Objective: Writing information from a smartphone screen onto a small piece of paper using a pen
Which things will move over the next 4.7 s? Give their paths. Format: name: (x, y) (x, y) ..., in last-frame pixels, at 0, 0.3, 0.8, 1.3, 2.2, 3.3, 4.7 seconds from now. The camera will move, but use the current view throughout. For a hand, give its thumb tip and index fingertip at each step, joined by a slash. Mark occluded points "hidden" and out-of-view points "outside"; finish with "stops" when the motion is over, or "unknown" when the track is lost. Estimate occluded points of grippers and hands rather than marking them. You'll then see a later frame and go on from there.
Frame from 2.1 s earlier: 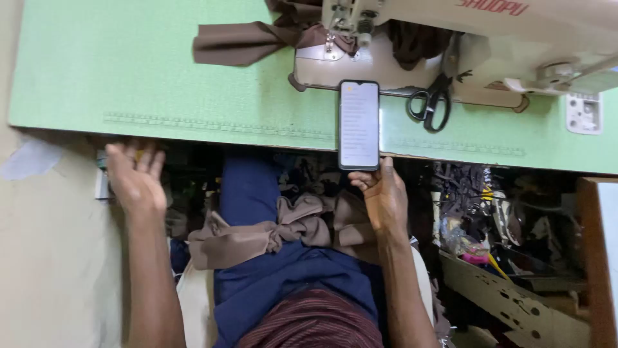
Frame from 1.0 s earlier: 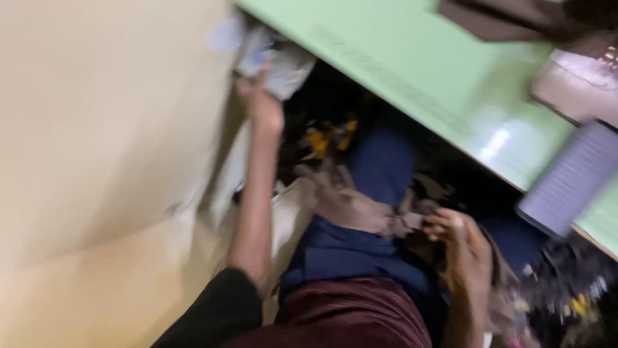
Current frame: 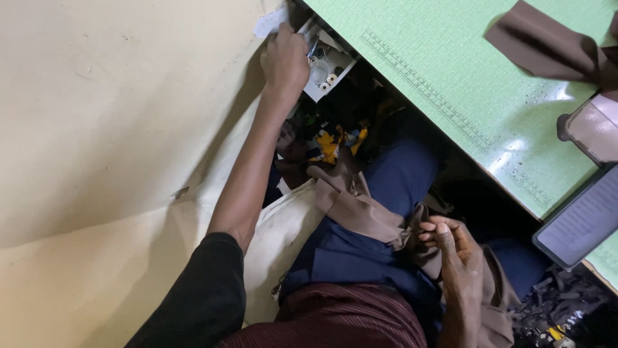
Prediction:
blue and white striped pen: (307, 25) (307, 25) (300, 35) (411, 208) (492, 234) (490, 256) (377, 86)
left hand: (300, 58)/(303, 54) (304, 63)/(305, 53) (295, 52)/(281, 55) (423, 209)/(415, 222) (507, 234)/(505, 248) (507, 210)/(507, 206) (387, 86)/(383, 85)
right hand: (441, 223)/(431, 218) (445, 228)/(435, 221) (450, 236)/(438, 228) (428, 229)/(429, 204) (484, 260)/(466, 279) (497, 277)/(477, 279) (490, 272)/(473, 260)

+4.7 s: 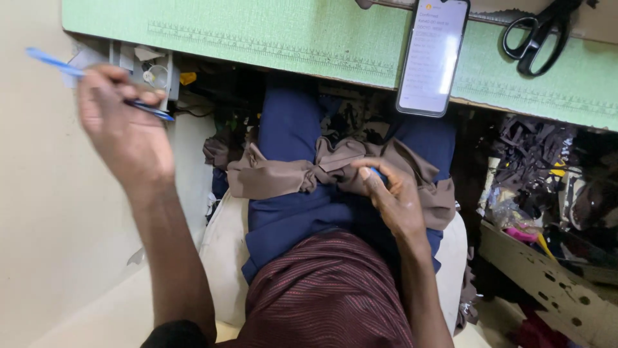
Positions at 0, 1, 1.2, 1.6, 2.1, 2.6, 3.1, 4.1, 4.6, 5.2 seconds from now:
blue and white striped pen: (100, 84) (348, 160) (345, 162) (347, 165) (345, 160) (350, 156) (381, 158) (303, 148) (296, 153) (301, 171)
blue pen cap: (375, 175) (383, 161) (381, 161) (376, 166) (372, 158) (393, 155) (422, 152) (313, 143) (311, 144) (331, 150)
left hand: (100, 80)/(118, 78) (346, 164)/(345, 161) (342, 166)/(339, 164) (348, 171)/(345, 168) (349, 166)/(345, 172) (347, 160)/(352, 153) (345, 164)/(350, 161) (299, 153)/(310, 140) (295, 157)/(296, 157) (151, 60)/(132, 57)
right hand: (364, 169)/(351, 167) (366, 159)/(360, 149) (364, 158)/(358, 153) (355, 163)/(351, 156) (347, 154)/(344, 152) (371, 147)/(368, 145) (356, 156)/(352, 152) (308, 136)/(311, 138) (308, 136)/(310, 140) (322, 155)/(325, 149)

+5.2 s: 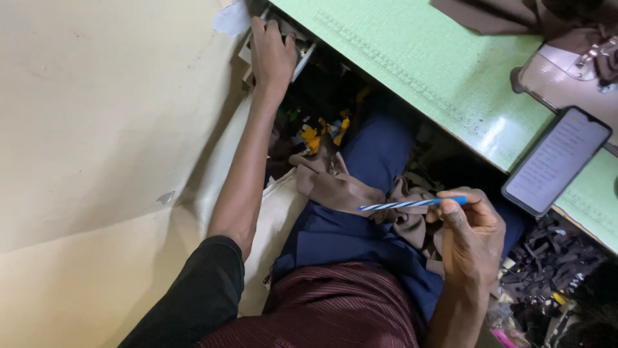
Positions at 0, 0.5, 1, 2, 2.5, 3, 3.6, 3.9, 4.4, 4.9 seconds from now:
blue and white striped pen: (410, 204) (421, 229) (454, 229) (319, 61) (300, 68) (415, 112) (545, 176) (529, 153) (500, 157) (513, 151)
small white paper slip: hidden (266, 23) (272, 26) (266, 45) (235, 47) (341, 105) (493, 120) (484, 115) (485, 110) (480, 107)
blue pen cap: (454, 200) (459, 205) (489, 206) (290, 28) (268, 46) (436, 86) (579, 205) (548, 182) (516, 184) (534, 176)
left hand: (290, 34)/(277, 23) (256, 30)/(258, 31) (261, 35)/(260, 35) (256, 46)/(261, 41) (231, 55)/(234, 38) (342, 103)/(336, 89) (507, 106)/(505, 108) (498, 107)/(517, 90) (488, 105)/(499, 106) (465, 123)/(495, 105)
right hand: (446, 202)/(444, 195) (455, 207)/(444, 206) (475, 199)/(462, 197) (304, 50)/(293, 6) (294, 62)/(280, 63) (421, 78)/(387, 85) (527, 146)/(530, 157) (523, 122)/(508, 118) (483, 132)/(482, 116) (491, 118)/(492, 118)

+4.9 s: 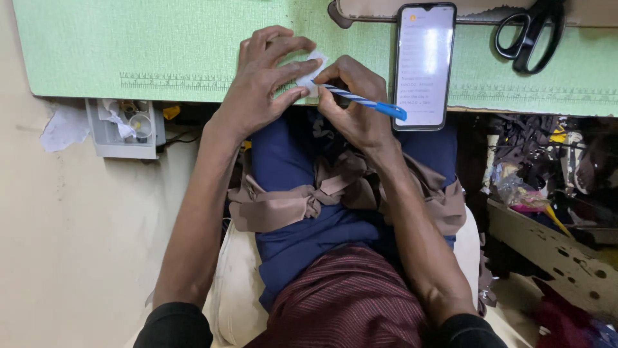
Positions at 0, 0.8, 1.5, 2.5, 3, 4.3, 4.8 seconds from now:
blue and white striped pen: (359, 100) (356, 78) stops
blue pen cap: (391, 111) (391, 73) (390, 74) (393, 77) (391, 79) stops
left hand: (312, 93)/(320, 64) (308, 89)/(320, 64) (309, 89)/(318, 65) (308, 91)/(318, 61) (299, 86)/(318, 61) (302, 77)/(316, 60) (302, 76)/(316, 61)

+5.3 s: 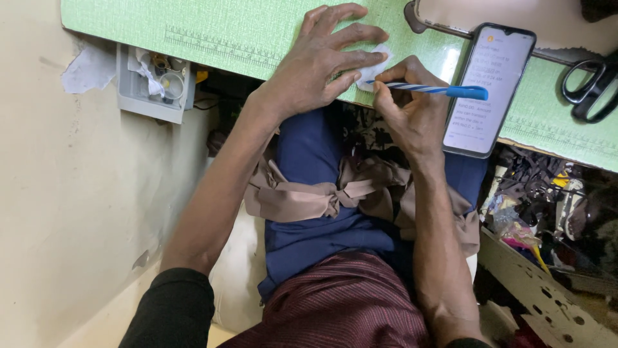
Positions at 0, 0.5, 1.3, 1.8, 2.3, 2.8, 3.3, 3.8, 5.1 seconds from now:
blue pen cap: (467, 93) (460, 98) (466, 98) (472, 101) (460, 104) (449, 105) (450, 106) (463, 107) (462, 104)
left hand: (362, 67)/(386, 60) (363, 68)/(386, 58) (364, 67)/(387, 57) (366, 68)/(389, 58) (359, 70)/(389, 59) (369, 90)/(388, 59) stops
right hand: (377, 79)/(381, 86) (377, 75)/(382, 81) (380, 76)/(383, 83) (386, 74)/(390, 81) (386, 78)/(388, 80) (385, 77)/(387, 82) (383, 77)/(385, 83) (392, 76)/(390, 81) (384, 74)/(387, 79)

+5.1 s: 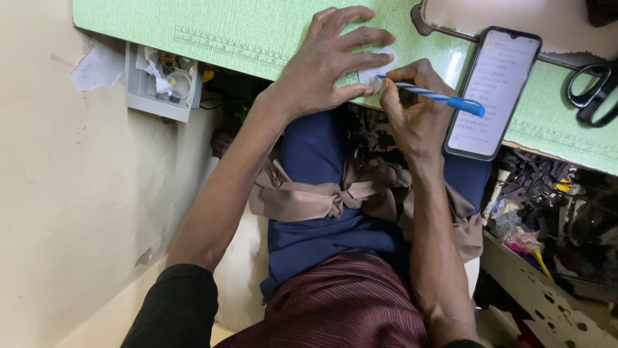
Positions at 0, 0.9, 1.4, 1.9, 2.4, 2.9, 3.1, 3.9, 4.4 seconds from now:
blue and white striped pen: (431, 94) (433, 95) (431, 96) (428, 96) (426, 96) (426, 97) (421, 98) (413, 107) (410, 106)
small white paper slip: (376, 70) (376, 70) (377, 69) (377, 68) (377, 68) (378, 67) (379, 67) (386, 66) (387, 63)
blue pen cap: (466, 106) (467, 110) (460, 110) (458, 111) (454, 111) (452, 112) (446, 113) (428, 122) (423, 123)

